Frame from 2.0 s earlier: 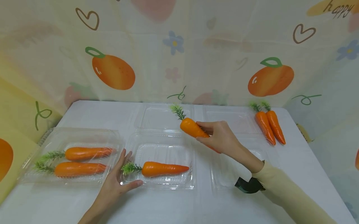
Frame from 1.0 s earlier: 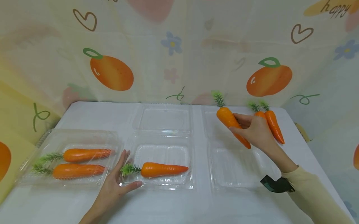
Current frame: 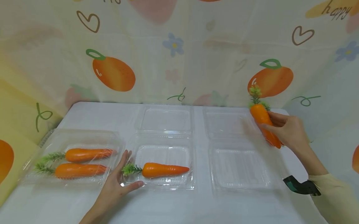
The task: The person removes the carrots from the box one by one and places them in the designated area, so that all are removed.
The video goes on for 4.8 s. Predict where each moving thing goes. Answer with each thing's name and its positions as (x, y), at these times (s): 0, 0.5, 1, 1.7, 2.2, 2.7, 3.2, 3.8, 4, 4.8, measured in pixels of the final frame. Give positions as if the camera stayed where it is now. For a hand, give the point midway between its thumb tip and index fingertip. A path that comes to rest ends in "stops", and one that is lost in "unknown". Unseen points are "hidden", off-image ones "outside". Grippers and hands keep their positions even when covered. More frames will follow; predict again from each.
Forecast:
orange toy carrot with green top: (264, 123) hidden (282, 124) (285, 122) (280, 125) (279, 126) (282, 126) (280, 125) (278, 129) (278, 129)
right hand: (261, 119) (270, 120) (277, 119) (284, 120) (282, 123) (282, 121) (284, 119) (283, 120) (284, 119) (274, 113)

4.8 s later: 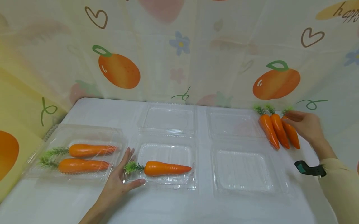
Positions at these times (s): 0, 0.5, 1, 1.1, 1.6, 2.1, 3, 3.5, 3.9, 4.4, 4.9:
right hand: (279, 115) (268, 114) (258, 116) (254, 118) (242, 122) (230, 125) (206, 138) (189, 140) (183, 140) (173, 145) (161, 155)

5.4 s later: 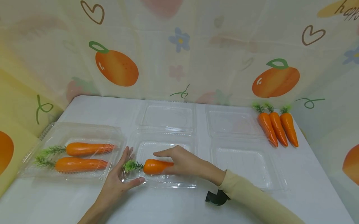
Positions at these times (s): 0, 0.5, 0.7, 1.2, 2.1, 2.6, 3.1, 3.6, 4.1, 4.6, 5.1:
orange toy carrot with green top: (163, 167) (163, 170) (162, 167) (162, 160) (175, 148) (191, 144) (216, 140) (240, 136) (264, 137) (277, 139) (293, 145)
right hand: (154, 164) (154, 168) (154, 166) (155, 159) (168, 146) (184, 142) (208, 136) (232, 131) (257, 131) (271, 135) (286, 141)

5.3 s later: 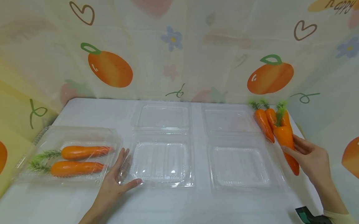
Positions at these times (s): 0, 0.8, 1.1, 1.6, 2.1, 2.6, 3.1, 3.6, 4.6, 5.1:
orange toy carrot with green top: (286, 146) (289, 165) (290, 167) (285, 168) stops
left hand: (130, 163) (131, 163) (131, 163) (128, 160) (127, 161) (124, 165) (116, 167) (106, 165) (41, 161) unknown
right hand: (283, 140) (281, 155) (279, 157) (281, 154) (277, 144) (253, 137) (223, 129) (196, 126) (146, 141) (121, 148)

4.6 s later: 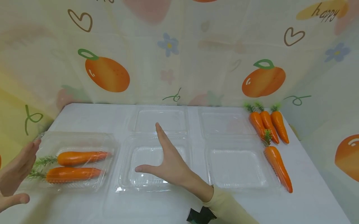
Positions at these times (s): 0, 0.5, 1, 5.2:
right hand: (144, 144) (119, 151) (95, 165) (85, 163)

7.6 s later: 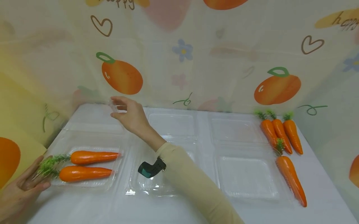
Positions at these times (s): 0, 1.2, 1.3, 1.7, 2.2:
right hand: (109, 107) (125, 104) (126, 105) (131, 110) (128, 117)

